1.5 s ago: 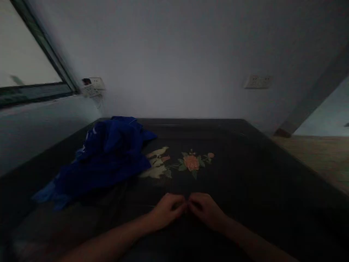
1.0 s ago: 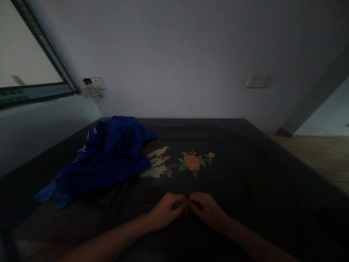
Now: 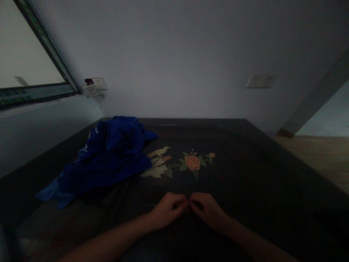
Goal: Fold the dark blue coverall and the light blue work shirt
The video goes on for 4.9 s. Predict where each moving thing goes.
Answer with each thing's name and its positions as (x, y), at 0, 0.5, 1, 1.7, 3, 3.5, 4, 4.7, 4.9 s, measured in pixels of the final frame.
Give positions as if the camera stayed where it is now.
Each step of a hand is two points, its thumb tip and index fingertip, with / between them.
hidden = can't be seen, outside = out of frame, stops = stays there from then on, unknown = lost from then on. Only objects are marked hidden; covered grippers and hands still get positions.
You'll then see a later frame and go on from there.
dark blue coverall with reflective stripe: (113, 154) (113, 154) (113, 154) (113, 154) (113, 154) (117, 150) (120, 151) (121, 148) (152, 145)
left hand: (188, 204)/(186, 214) (188, 205)/(186, 214) (189, 204)/(187, 214) (188, 203)/(186, 214) (180, 195)/(180, 204) (98, 139)/(90, 130) (108, 152)/(93, 142) (112, 149)/(105, 136) (143, 147)/(136, 132)
right hand: (190, 204)/(191, 211) (190, 204)/(191, 211) (190, 204)/(191, 211) (190, 204)/(191, 211) (185, 200)/(186, 208) (145, 164)/(147, 145) unknown

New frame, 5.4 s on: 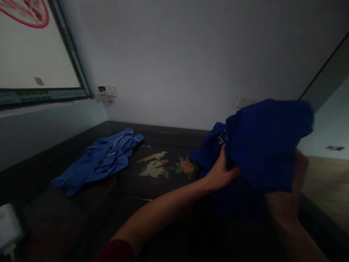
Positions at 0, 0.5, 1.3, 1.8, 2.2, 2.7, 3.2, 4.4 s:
dark blue coverall with reflective stripe: (251, 156) (196, 184) (205, 189) (193, 188) (184, 194) (191, 197) (184, 194) (182, 202)
left hand: (250, 168)/(232, 139) (177, 167)/(177, 160) (167, 201)/(179, 196) (138, 161)/(140, 167) unknown
right hand: (263, 164)/(285, 144) (200, 177)/(200, 151) (219, 186)/(220, 175) (224, 185)/(223, 184) (249, 179)/(251, 179) (215, 209)/(209, 200) (211, 200)/(201, 198) (204, 182)/(200, 180)

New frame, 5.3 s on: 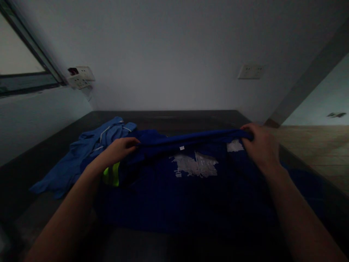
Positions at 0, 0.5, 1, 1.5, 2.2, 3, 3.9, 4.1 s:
dark blue coverall with reflective stripe: (191, 186) (191, 189) (193, 194) (192, 191) (190, 192) (186, 181) (181, 164) (183, 165)
left hand: (139, 146)/(141, 145) (153, 162)/(161, 148) (175, 202)/(185, 193) (173, 204)/(186, 190) (167, 206)/(178, 196) (165, 179)/(170, 166) (155, 151)/(160, 147) (141, 164)/(147, 162)
right hand: (241, 135)/(238, 130) (212, 156)/(203, 146) (182, 172)/(176, 166) (184, 138)/(178, 136) unknown

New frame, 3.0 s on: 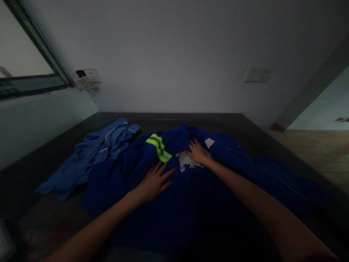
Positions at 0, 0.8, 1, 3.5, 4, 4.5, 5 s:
dark blue coverall with reflective stripe: (191, 186) (187, 169) (189, 169) (189, 186) (190, 189) (191, 193) (186, 186)
left hand: (170, 184)/(175, 170) (160, 155)/(165, 150) (147, 168)/(152, 165) unknown
right hand: (185, 151)/(186, 143) (208, 161)/(204, 159) (233, 191)/(227, 182) (288, 194)/(287, 189) unknown

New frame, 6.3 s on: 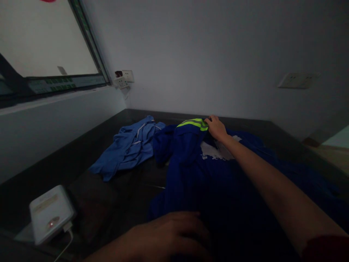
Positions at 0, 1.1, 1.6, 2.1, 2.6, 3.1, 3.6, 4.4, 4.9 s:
dark blue coverall with reflective stripe: (218, 186) (228, 195) (234, 196) (235, 198) (238, 201) (250, 219) (244, 207) (231, 195) (232, 187)
left hand: outside (191, 236)/(198, 236) outside (167, 245)/(160, 229) (145, 251)/(163, 229) outside outside/(145, 259) (197, 168)/(197, 157) (167, 142)/(168, 139)
right hand: (209, 125)/(204, 123) (202, 148)/(204, 145) (214, 142)/(215, 135) (215, 168)/(212, 167) outside outside outside (226, 220)/(216, 192) (212, 187)/(207, 174)

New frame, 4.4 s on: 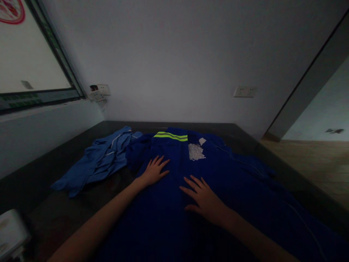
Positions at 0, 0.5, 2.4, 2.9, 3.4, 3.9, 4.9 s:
dark blue coverall with reflective stripe: (194, 189) (192, 182) (187, 176) (188, 175) (188, 173) stops
left hand: (167, 171)/(169, 160) (137, 150)/(139, 146) (89, 145)/(87, 147) (57, 111)/(45, 106) unknown
right hand: (183, 211)/(179, 188) (174, 184)/(172, 174) (164, 153)/(164, 148) (162, 151)/(163, 146) (161, 153)/(163, 149) (161, 149)/(162, 147) (170, 145)/(172, 141)

